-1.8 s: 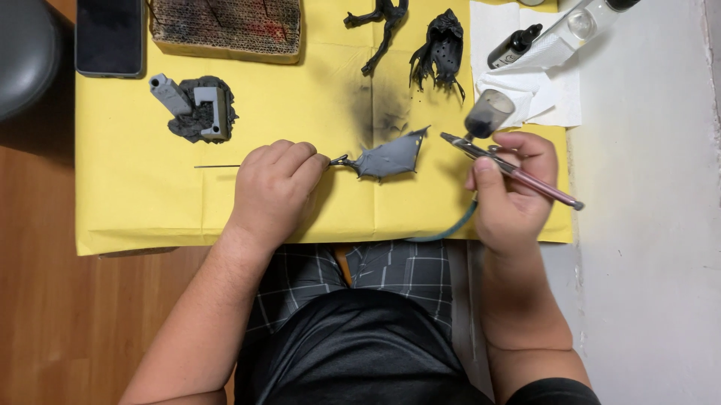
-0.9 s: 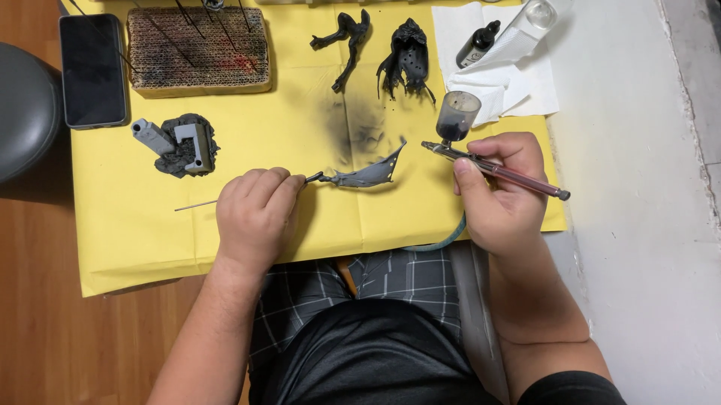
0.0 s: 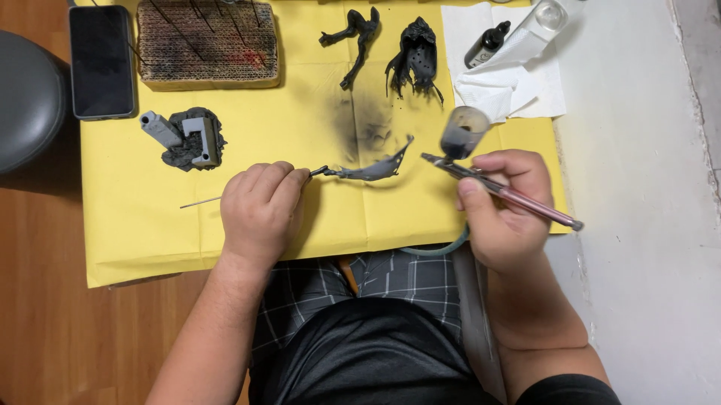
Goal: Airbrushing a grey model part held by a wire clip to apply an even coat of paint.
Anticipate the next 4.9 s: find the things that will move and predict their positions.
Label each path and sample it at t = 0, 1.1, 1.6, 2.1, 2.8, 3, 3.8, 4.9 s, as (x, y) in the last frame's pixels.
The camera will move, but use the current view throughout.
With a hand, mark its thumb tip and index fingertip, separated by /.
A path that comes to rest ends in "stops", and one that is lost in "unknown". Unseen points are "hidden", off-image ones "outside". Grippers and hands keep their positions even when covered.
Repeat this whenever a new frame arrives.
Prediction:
grey model wing on a wire clip: (373, 170) (368, 170) (366, 169) (366, 170) (366, 170) (366, 170) (371, 144) (375, 151)
red and silver airbrush with paint cup: (487, 183) (483, 177) (474, 186) (460, 198) (481, 176) (479, 177) (508, 172) (479, 171)
left hand: (297, 169)/(302, 177) (294, 164)/(297, 172) (293, 162)/(297, 172) (293, 164)/(297, 172) (292, 163)/(297, 172) (291, 163)/(297, 173) (316, 174)/(319, 179) (321, 185)/(324, 188)
right hand: (467, 175)/(479, 162) (470, 165)/(479, 154) (461, 174)/(469, 166) (444, 188)/(454, 180) (464, 167)/(473, 159) (464, 168)/(473, 160) (489, 164)/(501, 148) (465, 162)/(473, 154)

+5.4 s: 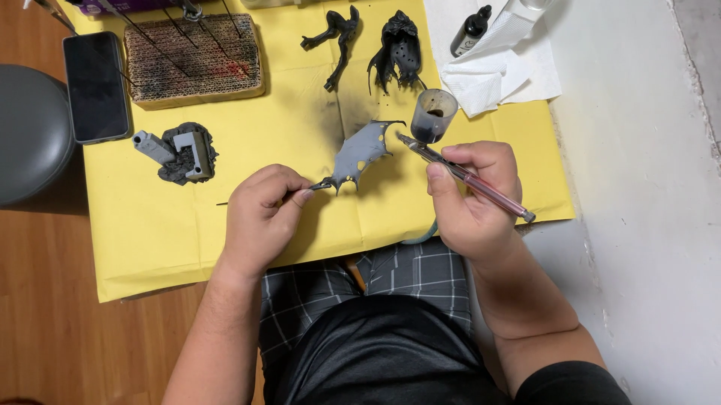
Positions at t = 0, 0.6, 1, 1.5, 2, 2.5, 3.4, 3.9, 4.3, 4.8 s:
grey model wing on a wire clip: (359, 151) (359, 151) (355, 155) (347, 156) (344, 156) (344, 158) (341, 162) (339, 164) stops
red and silver airbrush with paint cup: (455, 170) (468, 187) (452, 180) (421, 158) (422, 154) (417, 160) (396, 177) (391, 180) (380, 183) (380, 186)
left hand: (309, 189)/(312, 190) (303, 184)/(305, 187) (291, 180)/(294, 184) (287, 181)/(292, 186) (285, 180)/(290, 189) stops
right hand: (437, 161)/(447, 154) (452, 177)/(460, 164) (438, 174)/(443, 157) (411, 151)/(410, 137) (408, 147)/(414, 135) (401, 152)/(407, 142) (384, 169)/(390, 160) (377, 172)/(383, 163) (365, 174)/(370, 165) (367, 179)/(372, 170)

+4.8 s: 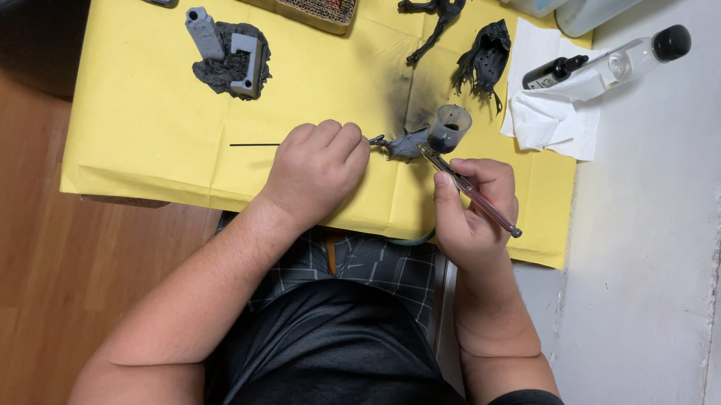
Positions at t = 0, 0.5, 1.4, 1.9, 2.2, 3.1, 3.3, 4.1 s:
grey model wing on a wire clip: (412, 142) (408, 142) (413, 140) (431, 127) (430, 126) (435, 123) (436, 124) (413, 134)
red and silver airbrush with paint cup: (461, 182) (448, 185) (463, 182) (477, 186) (466, 186) (464, 194) (483, 189) (455, 177)
left hand: (354, 138)/(351, 151) (353, 137)/(351, 153) (351, 137)/(350, 154) (369, 143)/(369, 153) (371, 144)/(372, 154) (372, 144)/(374, 150) (366, 142)/(367, 151) (360, 139)/(358, 153)
right hand: (449, 170)/(460, 164) (436, 174)/(447, 168) (450, 170)/(463, 162) (465, 172)/(475, 163) (454, 175)/(462, 164) (445, 181)/(457, 171) (471, 179)/(482, 166) (444, 166)/(451, 159)

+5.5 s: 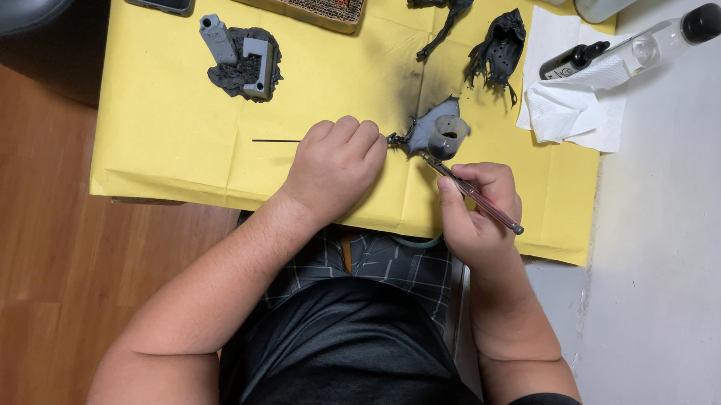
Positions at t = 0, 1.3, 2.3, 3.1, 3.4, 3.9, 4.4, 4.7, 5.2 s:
grey model wing on a wire clip: (425, 129) (428, 129) (429, 129) (430, 128) (430, 128) (433, 128) (434, 126) (433, 126) (435, 98)
red and silver airbrush with paint cup: (462, 186) (469, 181) (469, 182) (472, 185) (471, 181) (475, 182) (476, 188) (476, 183) (519, 198)
left hand: (369, 137)/(368, 150) (370, 136)/(368, 150) (370, 137)/(368, 151) (369, 137)/(367, 152) (370, 138)/(367, 151) (370, 138)/(367, 151) (372, 138)/(367, 150) (371, 139)/(366, 150) (363, 130)/(365, 133)
right hand: (451, 174)/(461, 171) (459, 168)/(468, 165) (459, 169)/(469, 167) (461, 173)/(471, 169) (461, 169)/(471, 166) (465, 170)/(474, 167) (466, 178)/(477, 175) (466, 175)/(476, 171) (508, 192)/(524, 178)

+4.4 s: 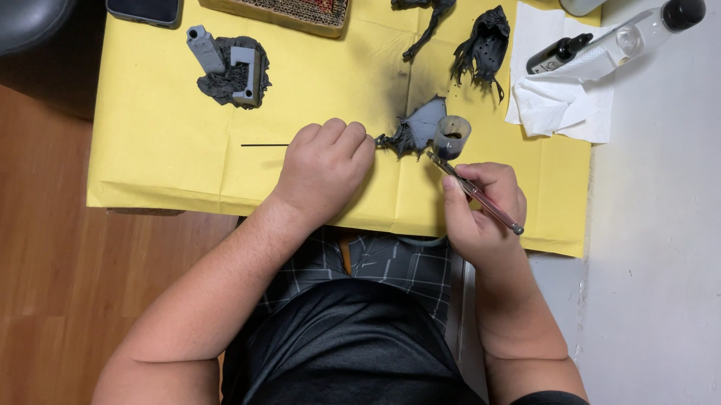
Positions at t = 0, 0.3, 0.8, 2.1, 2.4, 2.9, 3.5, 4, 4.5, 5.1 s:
grey model wing on a wire clip: (421, 125) (420, 125) (420, 97) (439, 113) (432, 117) (422, 131) (428, 129) (431, 128) (436, 127) (431, 120)
red and silver airbrush with paint cup: (465, 185) (466, 180) (508, 192) (540, 205) (510, 184) (490, 167) (493, 173) (494, 167) (506, 172) (488, 197)
left hand: (361, 140)/(357, 152) (360, 140)/(356, 152) (352, 132)/(354, 135) (367, 143)/(376, 146) (375, 145)/(377, 145) (382, 158)/(382, 156) stops
right hand: (455, 175)/(466, 171) (455, 172)/(465, 167) (497, 187)/(513, 173) (529, 197)/(543, 185) (499, 173)/(508, 156) (479, 158)/(484, 146) (485, 162)/(493, 151) (484, 157)/(494, 149) (495, 158)/(506, 150) (474, 180)/(480, 169)

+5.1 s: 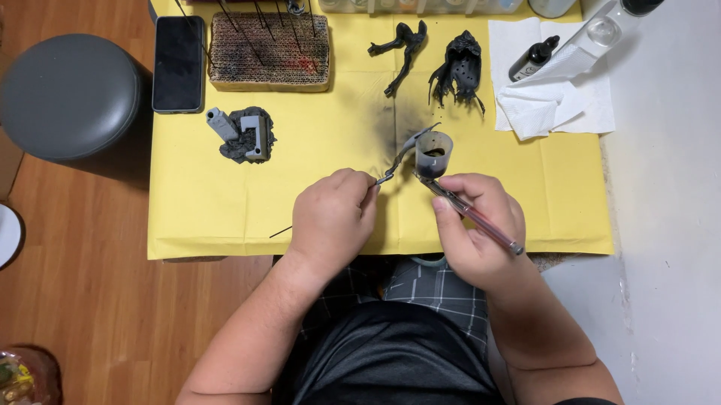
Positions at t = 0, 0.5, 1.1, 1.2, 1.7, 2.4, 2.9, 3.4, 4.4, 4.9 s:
grey model wing on a wire clip: (408, 145) (400, 138) (399, 139) (399, 138) (403, 144) (404, 151) (405, 153) (404, 153) (393, 153) (382, 136)
red and silver airbrush with paint cup: (460, 206) (442, 213) (434, 214) (432, 212) (491, 195) (480, 196) (482, 185) (482, 181) (511, 194) (527, 197)
left hand: (370, 189)/(369, 188) (357, 191)/(361, 197) (356, 193)/(360, 197) (356, 193)/(360, 198) (362, 193)/(360, 193) (363, 199)/(363, 198) (363, 201)/(362, 200) (362, 202)/(363, 202) (337, 192)/(342, 196) (331, 182)/(342, 182)
right hand: (444, 192)/(446, 182) (430, 202)/(436, 194) (421, 203)/(429, 200) (419, 203)/(427, 199) (474, 187)/(482, 173) (464, 187)/(472, 178) (468, 176)/(476, 168) (470, 172)/(480, 164) (498, 187)/(509, 171) (514, 189)/(527, 177)

